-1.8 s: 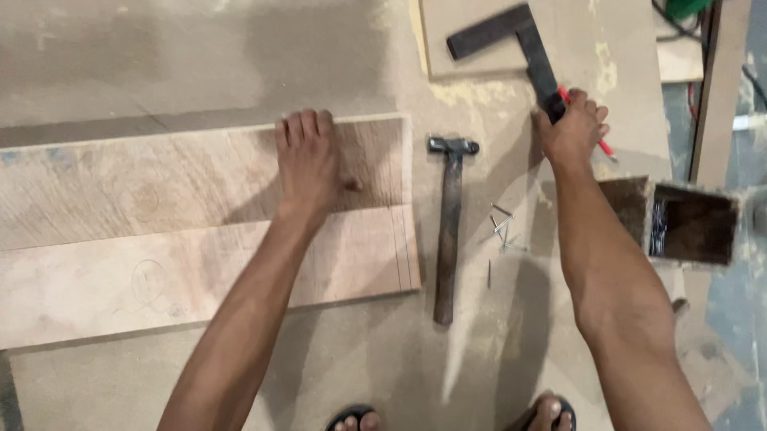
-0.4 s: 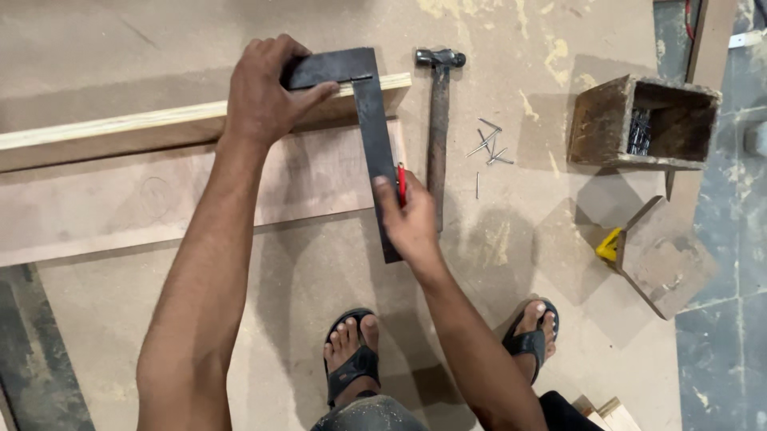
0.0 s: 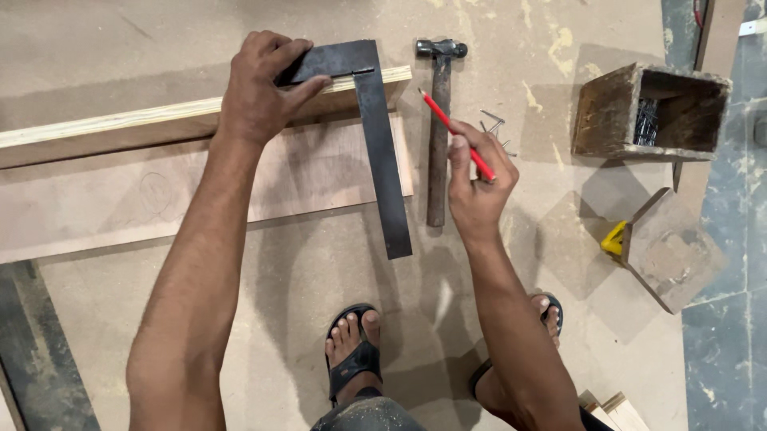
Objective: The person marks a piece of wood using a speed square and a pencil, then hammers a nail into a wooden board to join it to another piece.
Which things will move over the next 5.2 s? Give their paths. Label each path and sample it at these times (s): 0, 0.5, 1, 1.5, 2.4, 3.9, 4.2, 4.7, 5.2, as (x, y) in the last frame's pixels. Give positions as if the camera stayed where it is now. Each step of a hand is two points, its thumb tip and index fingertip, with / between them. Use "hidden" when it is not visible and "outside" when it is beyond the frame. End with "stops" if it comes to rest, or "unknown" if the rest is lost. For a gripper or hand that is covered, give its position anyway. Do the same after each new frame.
red pencil: (458, 135) (429, 141) (415, 131) (424, 131) (415, 128) (429, 138) (423, 131) (425, 127) (456, 150)
left hand: (328, 83)/(309, 46) (323, 85)/(308, 51) (322, 82)/(306, 49) (318, 82)/(302, 47) (318, 87)/(302, 52) (319, 86)/(310, 50) (316, 85)/(310, 51) (318, 86)/(310, 54) (319, 92)/(294, 63)
right hand: (459, 139)/(455, 125) (428, 152)/(426, 127) (418, 142)/(412, 121) (429, 142)/(421, 120) (417, 138)/(408, 115) (435, 151)/(429, 125) (426, 146)/(420, 122) (429, 138)/(421, 113) (444, 162)/(449, 131)

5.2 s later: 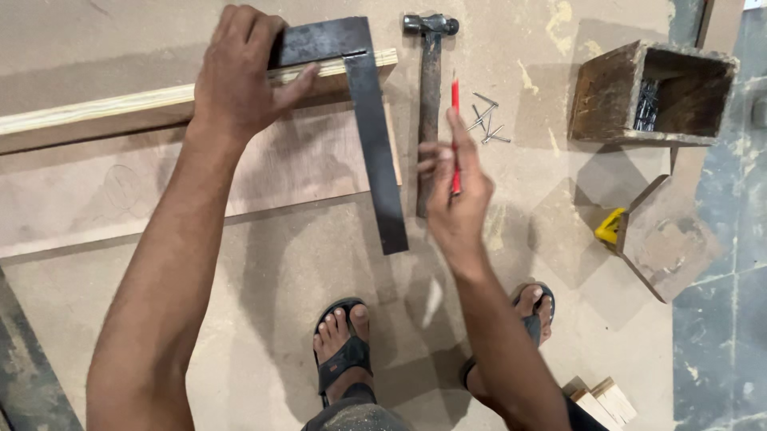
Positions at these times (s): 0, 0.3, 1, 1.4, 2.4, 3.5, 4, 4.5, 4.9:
black steel try square: (368, 103) (369, 98) (634, 78) (562, 80) (471, 67) (357, 61) (361, 37) (367, 47) (367, 45)
red pencil: (455, 134) (401, 175) (577, 214) (531, 219) (489, 199) (441, 10) (451, 38) (437, 47) (430, 37)
plywood board with blue smudges: (186, 107) (183, 108) (212, 154) (195, 182) (144, 94) (51, 6) outside outside outside
left hand: (306, 71)/(277, 38) (307, 75)/(246, 15) (302, 98)/(238, 120) (319, 195)/(293, 105) (283, 62)/(278, 49) (298, 49)/outside (292, 51)/outside (290, 68)/outside (292, 68)/outside
right hand: (442, 148)/(448, 114) (385, 168)/(374, 173) (571, 180)/(554, 186) (518, 186)/(505, 193) (465, 165)/(454, 175) (413, 51)/(423, 2) (437, 24)/(437, 21) (425, 43)/(416, 25) (418, 36)/(408, 12)

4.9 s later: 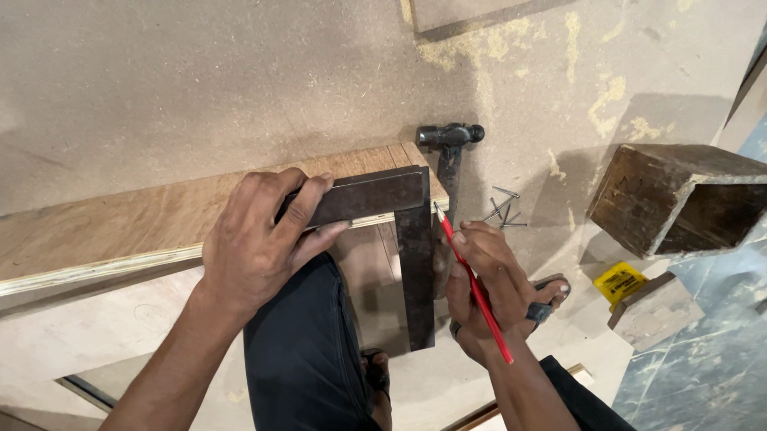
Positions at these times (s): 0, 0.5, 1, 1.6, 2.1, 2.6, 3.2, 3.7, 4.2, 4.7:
black steel try square: (415, 237) (413, 237) (413, 236) (410, 239) (407, 240) (407, 239) (407, 239) (405, 239) (402, 238) (515, 248)
red pencil: (473, 285) (474, 293) (477, 301) (476, 295) (470, 291) (466, 289) (465, 294) (467, 285) (489, 303) (505, 353)
plywood board with blue smudges: (206, 217) (208, 214) (206, 216) (207, 215) (207, 217) (208, 216) (207, 216) (206, 218) (200, 222) outside
left hand: (342, 233)/(326, 176) (340, 232)/(327, 176) (339, 228)/(323, 174) (359, 229)/(312, 181) (360, 231)/(308, 183) (356, 232)/(311, 185) (359, 234)/(310, 184) (359, 232)/(307, 182) (355, 228)/(302, 179) (249, 244)/(264, 187)
right hand: (463, 256)/(458, 235) (458, 262)/(453, 243) (459, 265)/(450, 253) (461, 269)/(460, 244) (457, 266)/(452, 242) (452, 263)/(447, 238) (449, 264)/(444, 242) (453, 257)/(446, 234) (467, 273)/(461, 252) (492, 316)/(479, 311)

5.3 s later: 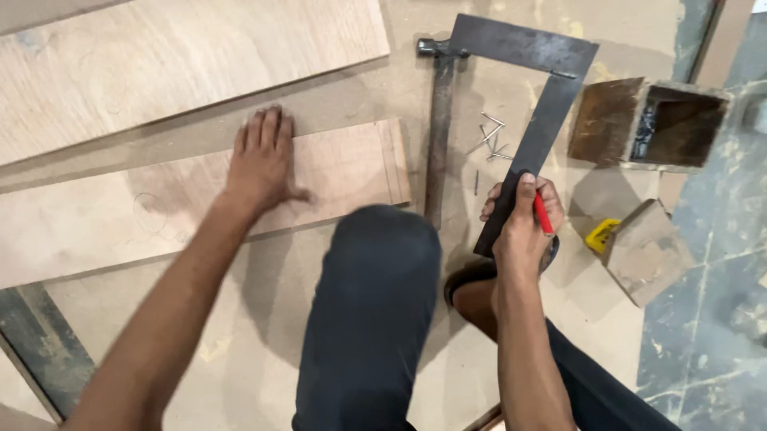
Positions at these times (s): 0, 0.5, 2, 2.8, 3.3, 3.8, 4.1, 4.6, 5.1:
black steel try square: (546, 117) (491, 90) (376, 129) (374, 120) stops
red pencil: (542, 213) (497, 191) (409, 197) (428, 180) (418, 149) (414, 149) (411, 146) (417, 150) (408, 140)
pale pinkish plywood board: (201, 204) (214, 186) (176, 152) (195, 145) (193, 138) (187, 140) (180, 141) (175, 143) (173, 140)
left hand: (310, 200)/(286, 116) (307, 185)/(277, 96) (322, 116)/(297, 40) (316, 90)/(311, 54) (315, 85)/(308, 49) (314, 85)/(308, 46) stops
right hand: (529, 173)/(521, 183) (479, 152)/(472, 167) (387, 176)/(381, 187) (421, 160)/(419, 132) (411, 139)/(407, 115) (409, 142)/(402, 114) (407, 141)/(399, 114) (412, 145)/(400, 120) (404, 137)/(393, 109)

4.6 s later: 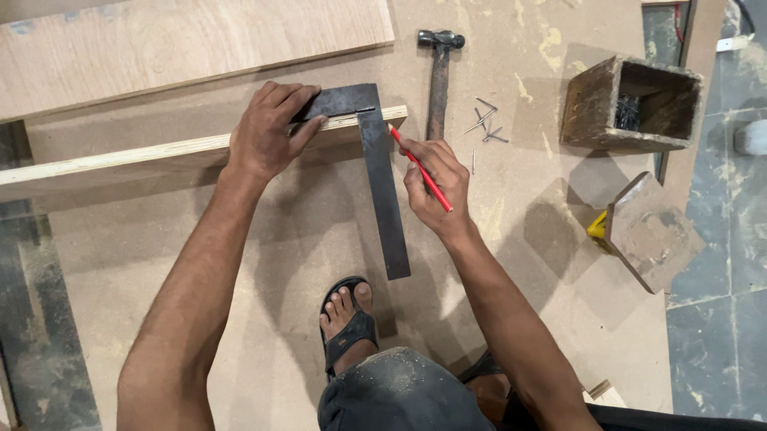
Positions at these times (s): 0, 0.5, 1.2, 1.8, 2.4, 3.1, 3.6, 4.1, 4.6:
red pencil: (421, 168) (411, 160) (444, 164) (433, 159) (430, 158) (423, 155) (422, 156) (430, 155) (424, 154)
right hand: (415, 164)/(403, 140) (407, 158)/(397, 132) (440, 158)/(441, 139) (435, 165)/(428, 141) (431, 166)/(423, 139) (422, 163)/(415, 139) (420, 162)/(413, 139) (430, 163)/(421, 140) (426, 161)/(415, 137)

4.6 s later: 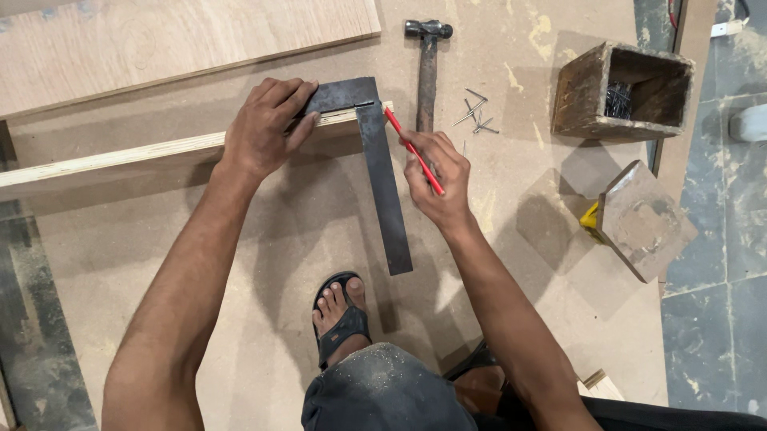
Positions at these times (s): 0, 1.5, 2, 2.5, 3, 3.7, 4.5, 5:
black steel try square: (375, 144) (479, 126) (401, 121) (373, 123) (359, 130) (360, 118) stops
red pencil: (413, 151) (492, 212) (437, 190) (420, 195) (406, 118) (420, 98) (409, 106) (406, 103)
pale pinkish plywood board: (195, 152) (216, 194) (184, 151) (146, 135) (181, 116) (197, 115) (206, 104) (210, 102)
left hand: (313, 116)/(312, 83) (309, 211)/(309, 146) (317, 129)/(277, 54) (317, 119)/(293, 71) (312, 136)/(290, 100) (311, 124)/(286, 84) (309, 128)/(293, 86) (310, 131)/(296, 92)
right hand: (416, 158)/(404, 134) (476, 183)/(463, 199) (413, 167)/(406, 183) (406, 159)/(394, 166) (397, 111)/(394, 96) (401, 81)/(401, 67) (385, 99)/(382, 91) (382, 96)/(381, 92)

